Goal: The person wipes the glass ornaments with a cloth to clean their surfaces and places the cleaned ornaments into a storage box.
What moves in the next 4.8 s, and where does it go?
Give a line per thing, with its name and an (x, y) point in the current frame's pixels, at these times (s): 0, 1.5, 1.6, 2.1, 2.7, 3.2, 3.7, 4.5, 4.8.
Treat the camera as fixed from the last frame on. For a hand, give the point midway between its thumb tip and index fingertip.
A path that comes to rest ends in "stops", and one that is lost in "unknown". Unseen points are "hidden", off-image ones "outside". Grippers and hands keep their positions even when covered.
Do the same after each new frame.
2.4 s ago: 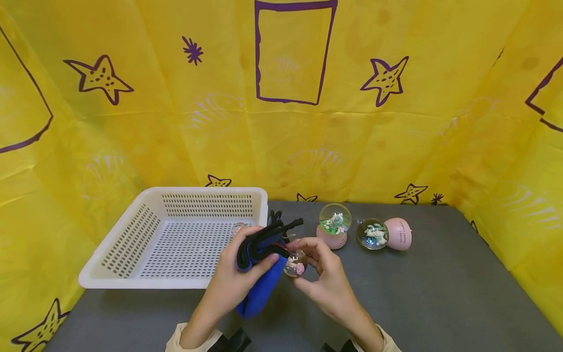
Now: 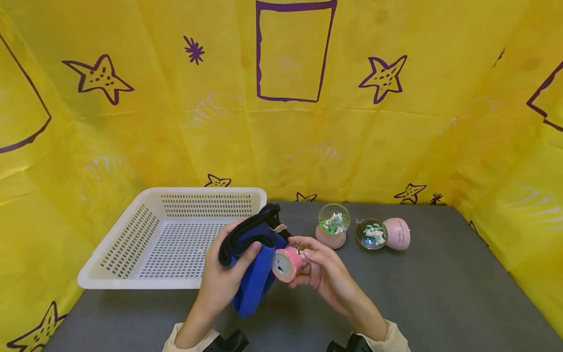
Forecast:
blue cloth with black trim: (252, 257) (255, 260) (251, 258) (194, 232) (177, 234) (172, 234) stops
small snow globe with bright pink base: (290, 262) (288, 262) (290, 257) (294, 243) (245, 251) (221, 244) (223, 254) (227, 254) (228, 255)
left hand: (252, 237) (256, 238) (250, 234) (173, 212) (152, 211) (149, 212) (152, 212) (154, 211) (149, 208)
right hand: (293, 250) (290, 269) (294, 264) (298, 250) (255, 251) (229, 247) (225, 257) stops

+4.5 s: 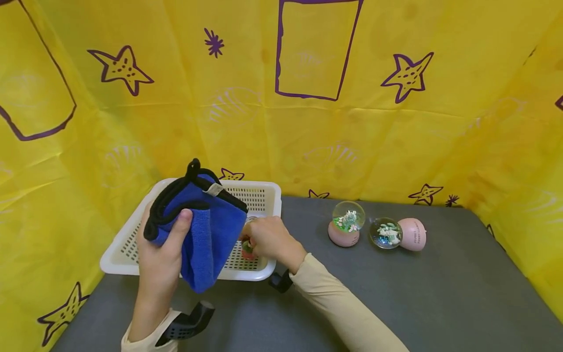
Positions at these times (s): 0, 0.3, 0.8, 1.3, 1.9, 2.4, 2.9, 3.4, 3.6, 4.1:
blue cloth with black trim: (197, 226) (194, 224) (192, 225) (198, 226) (207, 227) (221, 230) (238, 235) (249, 237) (249, 237) (244, 236)
small snow globe with bright pink base: (250, 248) (251, 249) (250, 254) (259, 256) (259, 256) (259, 256) (259, 256) hidden hidden hidden
left hand: (179, 203) (174, 200) (172, 200) (179, 204) (190, 205) (207, 209) (228, 215) (241, 216) (241, 216) (236, 216)
right hand: (242, 248) (243, 250) (236, 249) (267, 239) (310, 231) (337, 217) (347, 216) (344, 226) stops

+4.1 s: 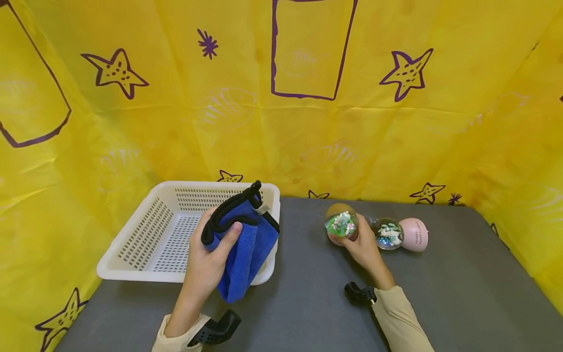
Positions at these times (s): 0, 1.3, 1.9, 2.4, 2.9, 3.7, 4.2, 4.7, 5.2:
blue cloth with black trim: (241, 240) (229, 229) (265, 246) (248, 242) (262, 246) (252, 239) (263, 243) (263, 247) (260, 248)
large snow globe with pale pink base: (340, 224) (297, 240) (301, 247) (297, 250) (305, 249) (302, 250) (303, 246) (304, 249) (302, 241)
left hand: (232, 219) (216, 214) (272, 244) (254, 231) (273, 241) (260, 242) (274, 240) (273, 239) (270, 245)
right hand: (340, 228) (295, 240) (290, 248) (289, 253) (290, 248) (290, 251) (292, 245) (291, 248) (297, 242)

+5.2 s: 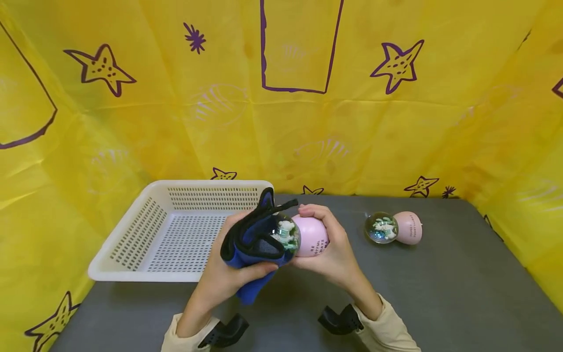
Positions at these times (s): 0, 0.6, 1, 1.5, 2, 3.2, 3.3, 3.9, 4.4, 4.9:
blue cloth with black trim: (253, 245) (262, 243) (257, 244) (250, 241) (270, 229) (246, 255) (244, 255) (242, 249) (257, 243) (259, 233)
large snow globe with pale pink base: (296, 237) (306, 233) (303, 236) (300, 237) (305, 227) (292, 260) (292, 259) (292, 240) (299, 223) (298, 229)
left hand: (263, 242) (266, 247) (265, 238) (257, 229) (272, 237) (261, 238) (260, 238) (246, 228) (267, 234) (261, 235)
right hand: (291, 238) (301, 229) (300, 233) (303, 232) (306, 227) (295, 259) (295, 259) (300, 239) (305, 225) (299, 227)

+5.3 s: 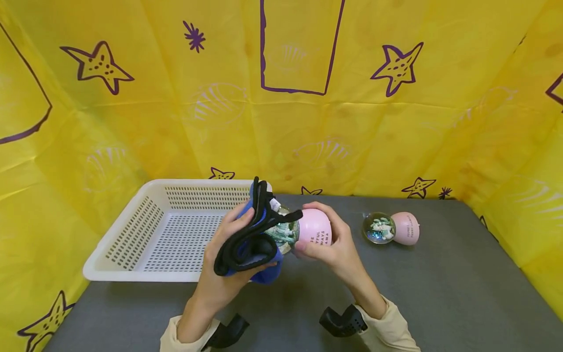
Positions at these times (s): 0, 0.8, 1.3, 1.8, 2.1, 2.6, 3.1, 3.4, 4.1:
blue cloth with black trim: (252, 238) (251, 239) (246, 243) (245, 244) (245, 240) (267, 246) (258, 246) (236, 225) (247, 239)
left hand: (258, 238) (261, 238) (257, 233) (258, 237) (257, 233) (275, 237) (264, 230) (242, 222) (246, 228)
right hand: (298, 227) (293, 231) (292, 235) (305, 227) (305, 216) (302, 211) (295, 218) (295, 224) (285, 238)

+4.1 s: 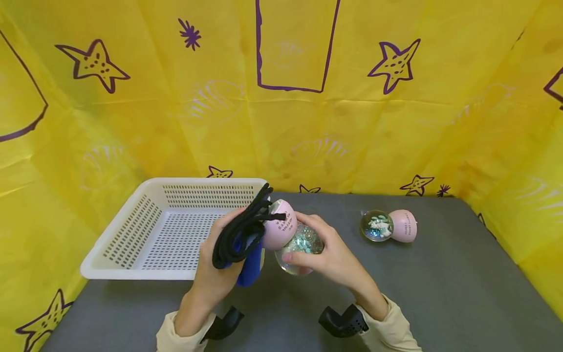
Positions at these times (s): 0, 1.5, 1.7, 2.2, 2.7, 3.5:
blue cloth with black trim: (243, 237) (219, 228) (235, 239) (246, 250) (245, 259) (243, 269)
large snow globe with pale pink base: (289, 237) (292, 231) (285, 240) (286, 257) (288, 267) (294, 277)
left hand: (243, 225) (223, 219) (243, 228) (255, 236) (261, 247) (262, 256)
right hand: (282, 236) (287, 236) (284, 241) (280, 257) (282, 268) (292, 276)

